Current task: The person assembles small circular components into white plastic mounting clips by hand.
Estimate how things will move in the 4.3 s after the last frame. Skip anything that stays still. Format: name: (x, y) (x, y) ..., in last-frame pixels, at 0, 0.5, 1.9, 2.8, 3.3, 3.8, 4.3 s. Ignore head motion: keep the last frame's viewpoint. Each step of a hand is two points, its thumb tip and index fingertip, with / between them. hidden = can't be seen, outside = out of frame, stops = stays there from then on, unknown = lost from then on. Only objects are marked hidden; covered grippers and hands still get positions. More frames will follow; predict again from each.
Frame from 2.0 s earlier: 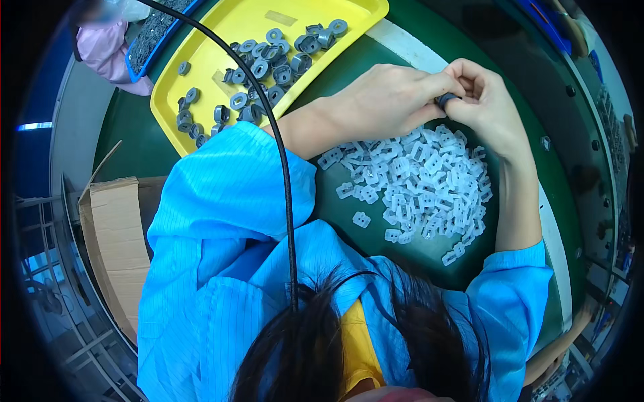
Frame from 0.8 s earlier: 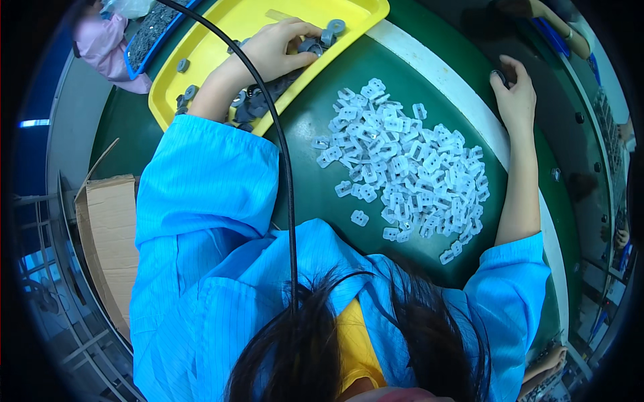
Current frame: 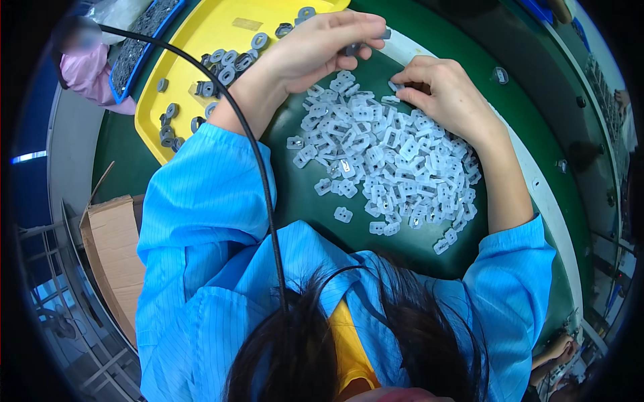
gray round component: (382, 33) (394, 52) (461, 46) (567, 180) stops
gray round component: (351, 48) (369, 59) (360, 41) (385, 54) (391, 63) (396, 83) (421, 75)
white plastic clip: (395, 86) (403, 52) hidden hidden hidden hidden hidden
white plastic clip: hidden hidden hidden (394, 53) (394, 63) (398, 82) hidden
left hand: (378, 27)/(383, 24) (399, 71)/(399, 39) (379, 54)/(383, 34) (402, 75)/(394, 44) (391, 69)/(391, 50) (396, 95)/(406, 70) (417, 93)/(419, 54)
right hand: (403, 95)/(400, 82) (409, 58)/(413, 57) (458, 49)/(459, 40) (402, 57)/(406, 59) (399, 58)/(402, 52) (401, 88)/(401, 80) (419, 73)/(407, 62)

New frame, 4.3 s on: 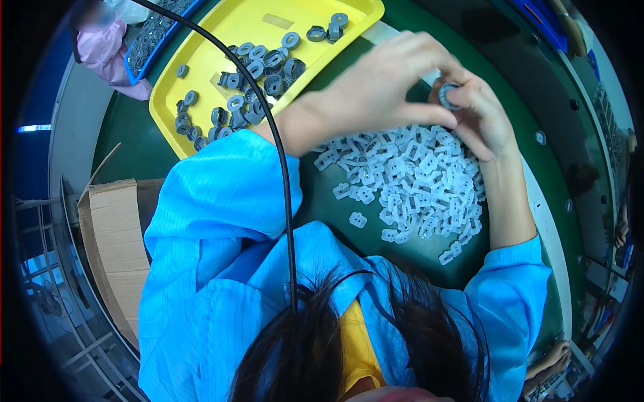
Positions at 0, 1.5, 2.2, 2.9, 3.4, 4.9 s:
gray round component: (449, 96) (564, 200) stops
gray round component: hidden (396, 23) (424, 69) (430, 77) (430, 66) (438, 83)
white plastic clip: hidden (422, 96) (430, 71) (431, 77) (431, 67) (437, 84)
left hand: (442, 113)/(449, 76) (385, 16)/(390, 21) (421, 92)/(424, 58) (431, 95)/(436, 66) (430, 85)/(426, 55) (431, 96)/(440, 71)
right hand: (445, 93)/(434, 81) (425, 103)/(424, 93) (435, 78)/(442, 73) (441, 75)/(434, 70) (439, 76)/(444, 69) (446, 82)/(437, 71)

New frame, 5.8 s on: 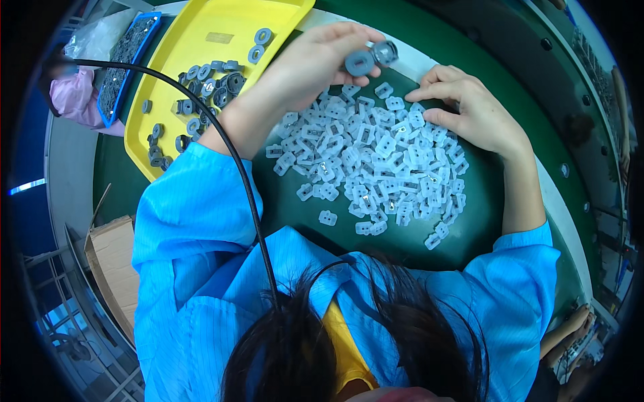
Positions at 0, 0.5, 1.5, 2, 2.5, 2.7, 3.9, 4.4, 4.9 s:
gray round component: (384, 52) (363, 48) (371, 50) (378, 63) (398, 45) (453, 35) (552, 173) stops
gray round component: (359, 62) (337, 52) (351, 62) (352, 65) (367, 51) (351, 37) (354, 50) (358, 49) (366, 67)
white plastic clip: hidden (412, 65) (380, 50) (383, 63) (400, 46) hidden hidden hidden hidden
white plastic clip: hidden hidden hidden hidden hidden hidden (370, 50) (369, 50) (378, 67)
left hand: (369, 44)/(381, 44) (374, 68)/(373, 43) (383, 64)/(376, 38) (382, 81)/(393, 55) (375, 65)/(374, 32) (369, 57)/(367, 31) (378, 66)/(356, 42) (377, 63)/(359, 40) (379, 83)/(377, 55)
right hand: (428, 111)/(419, 95) (420, 82)/(419, 73) (382, 47)/(380, 45) (391, 68)/(387, 58) (407, 45)/(399, 32) (449, 39)/(452, 29) (378, 51)/(387, 48) (377, 44)/(380, 38) (385, 69)/(385, 66)

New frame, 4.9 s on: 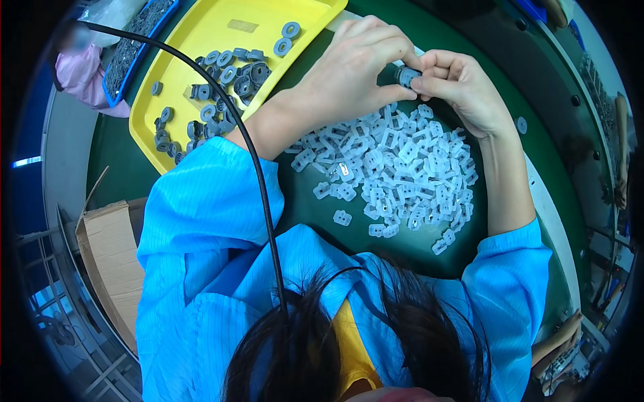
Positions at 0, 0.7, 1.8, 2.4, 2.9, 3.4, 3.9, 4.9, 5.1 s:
gray round component: (408, 76) (474, 52) (545, 135) stops
gray round component: hidden hidden (408, 63) (416, 82) (421, 78) (441, 69) (516, 98) stops
gray round component: hidden hidden (389, 72) (395, 87) (394, 75) (379, 66) (356, 40) (390, 74) (391, 71)
white plastic clip: hidden hidden (412, 61) (415, 79) (415, 76) hidden hidden hidden hidden
left hand: (406, 92)/(409, 65) (313, 22)/(311, 6) (408, 80)/(410, 48) (418, 93)/(427, 65) (410, 94)/(427, 67) (399, 68)/(401, 62) (369, 55)/(373, 33) (399, 92)/(399, 65) (401, 89)/(401, 58)
right hand: (413, 79)/(413, 76) (471, 51)/(478, 43) (416, 69)/(421, 67) (421, 75)/(417, 74) (420, 76)/(416, 60) (433, 67)/(432, 49) (415, 74)/(401, 63) (403, 65)/(412, 60) (410, 73)/(414, 67)

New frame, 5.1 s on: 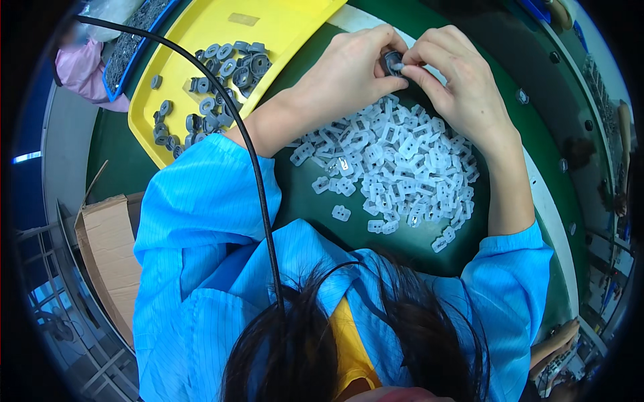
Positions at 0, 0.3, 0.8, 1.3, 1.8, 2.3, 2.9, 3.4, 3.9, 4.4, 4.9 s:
gray round component: (392, 63) (416, 77) (406, 70) (410, 71) (414, 69) (407, 80) (452, 64) (487, 55) stops
gray round component: (335, 78) (335, 78) (335, 78) (335, 78) (335, 78) (335, 78) (335, 78) (360, 65) hidden hidden hidden
gray round component: hidden hidden hidden hidden hidden hidden hidden hidden outside (359, 3) (409, 38)
gray round component: hidden hidden hidden hidden hidden hidden hidden hidden outside outside (387, 25)
white plastic clip: (397, 66) (411, 78) (402, 70) (411, 72) (420, 70) hidden hidden hidden hidden hidden hidden
left hand: (403, 84)/(403, 52) (401, 89)/(412, 62) (413, 90)/(416, 53) (408, 87)/(413, 57) (411, 89)/(423, 58) (407, 93)/(429, 68) (276, 54)/(279, 30) (303, 22)/(298, 19) outside (363, 2)/(365, 5) (411, 60)/(409, 29)
right hand: (412, 67)/(416, 61) (422, 79)/(428, 70) (408, 68)/(406, 65) (414, 67)/(410, 64) (424, 74)/(415, 58) (422, 82)/(414, 60) (439, 53)/(434, 40) (378, 79)/(373, 71) (356, 66)/(355, 59) (381, 62)/(372, 53) (424, 44)/(423, 41)

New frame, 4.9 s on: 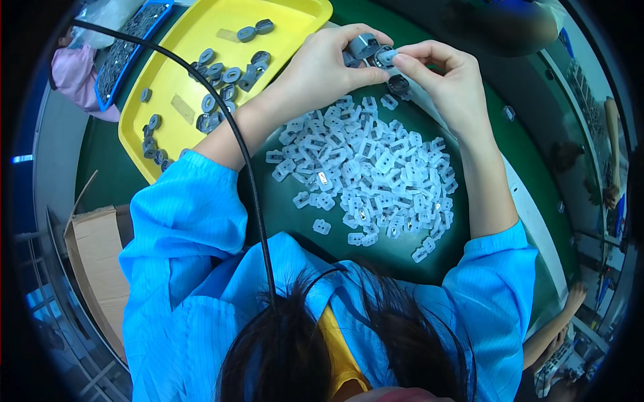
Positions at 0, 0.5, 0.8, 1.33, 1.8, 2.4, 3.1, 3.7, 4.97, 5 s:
gray round component: (383, 57) (391, 68) (391, 74) (387, 60) (394, 82) (398, 67) (499, 120) stops
gray round component: (363, 45) (371, 72) (371, 77) (365, 70) (372, 87) (369, 66) (363, 56) (384, 69) (393, 80) (392, 80)
gray round component: (350, 58) (354, 71) (355, 77) hidden hidden (348, 65) (343, 71) (364, 78) (374, 88) (374, 88)
white plastic clip: (388, 57) (392, 68) (392, 74) (387, 59) (393, 82) (396, 67) hidden hidden hidden hidden
white plastic clip: hidden hidden hidden hidden hidden (387, 101) (387, 103) (391, 72) (393, 79) (393, 79)
left hand: (385, 78)/(385, 48) (384, 84)/(396, 55) (386, 87)/(397, 60) (383, 78)/(386, 48) (388, 93)/(399, 64) (387, 87)/(401, 57) (368, 54)/(369, 51) (385, 85)/(384, 54) (396, 95)/(395, 67) (396, 97)/(397, 69)
right hand: (397, 63)/(397, 59) (395, 68)/(396, 63) (399, 70)/(396, 70) (391, 69)/(397, 64) (397, 73)/(393, 68) (402, 70)/(394, 58) (397, 95)/(395, 81) (399, 72)/(398, 68) (398, 71)/(393, 68) (397, 74)/(392, 70)

